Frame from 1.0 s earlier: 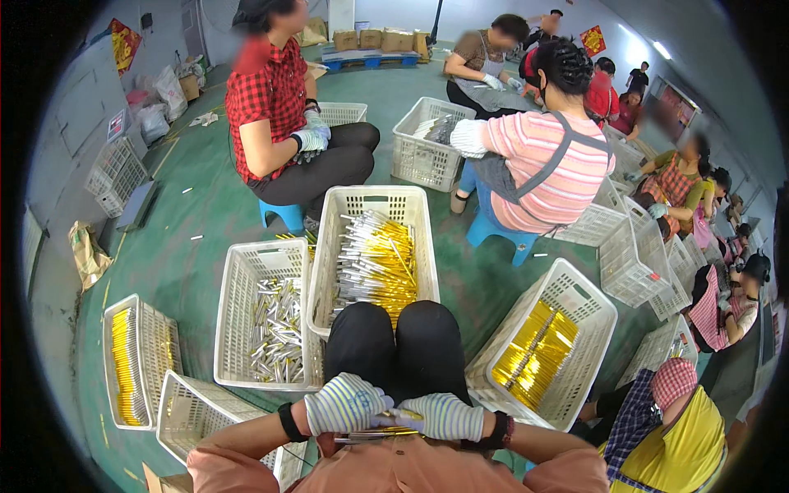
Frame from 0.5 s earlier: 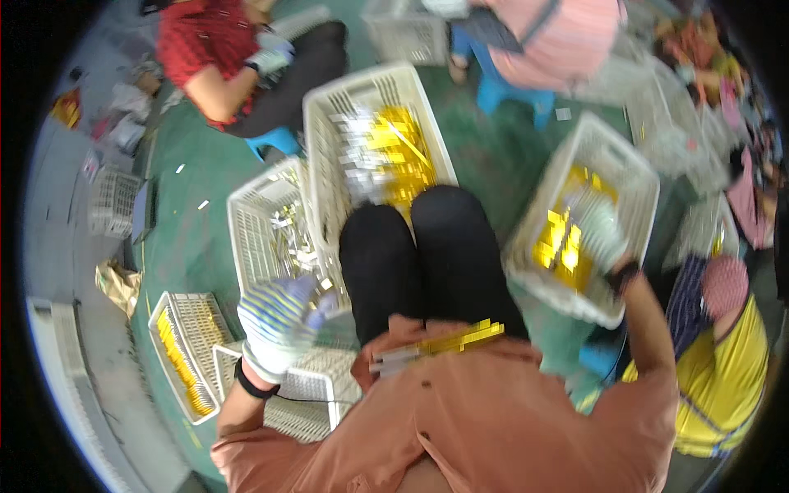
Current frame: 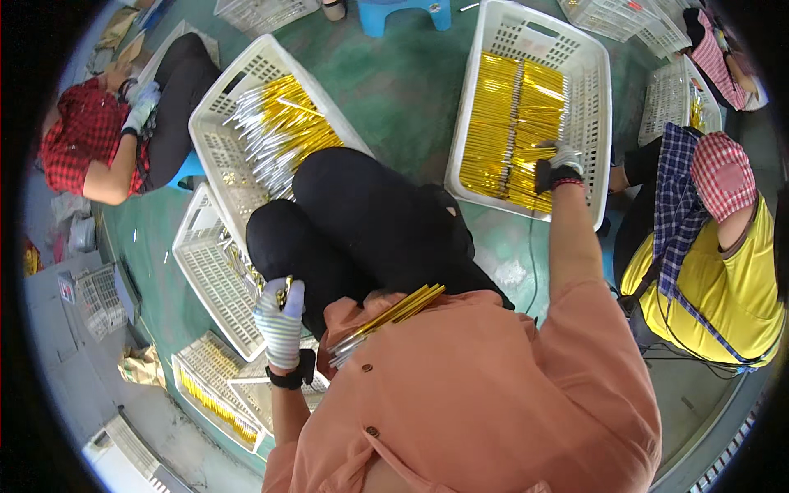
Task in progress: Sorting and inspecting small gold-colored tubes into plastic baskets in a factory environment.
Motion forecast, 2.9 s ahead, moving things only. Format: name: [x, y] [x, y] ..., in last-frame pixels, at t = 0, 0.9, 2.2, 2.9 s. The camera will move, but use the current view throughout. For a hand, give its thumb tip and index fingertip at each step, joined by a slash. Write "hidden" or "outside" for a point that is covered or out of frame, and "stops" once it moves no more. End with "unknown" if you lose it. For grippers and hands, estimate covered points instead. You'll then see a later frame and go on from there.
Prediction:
small bunch of short gold and silver tubes: [285, 292] [283, 288] [357, 302] [358, 262]
left hand: [295, 284]/[290, 284] [300, 282]/[294, 286] [365, 319]/[358, 297] [358, 282]/[352, 270]
right hand: [548, 152]/[541, 145] [556, 161]/[563, 157] [375, 294]/[366, 284] [375, 273]/[369, 253]

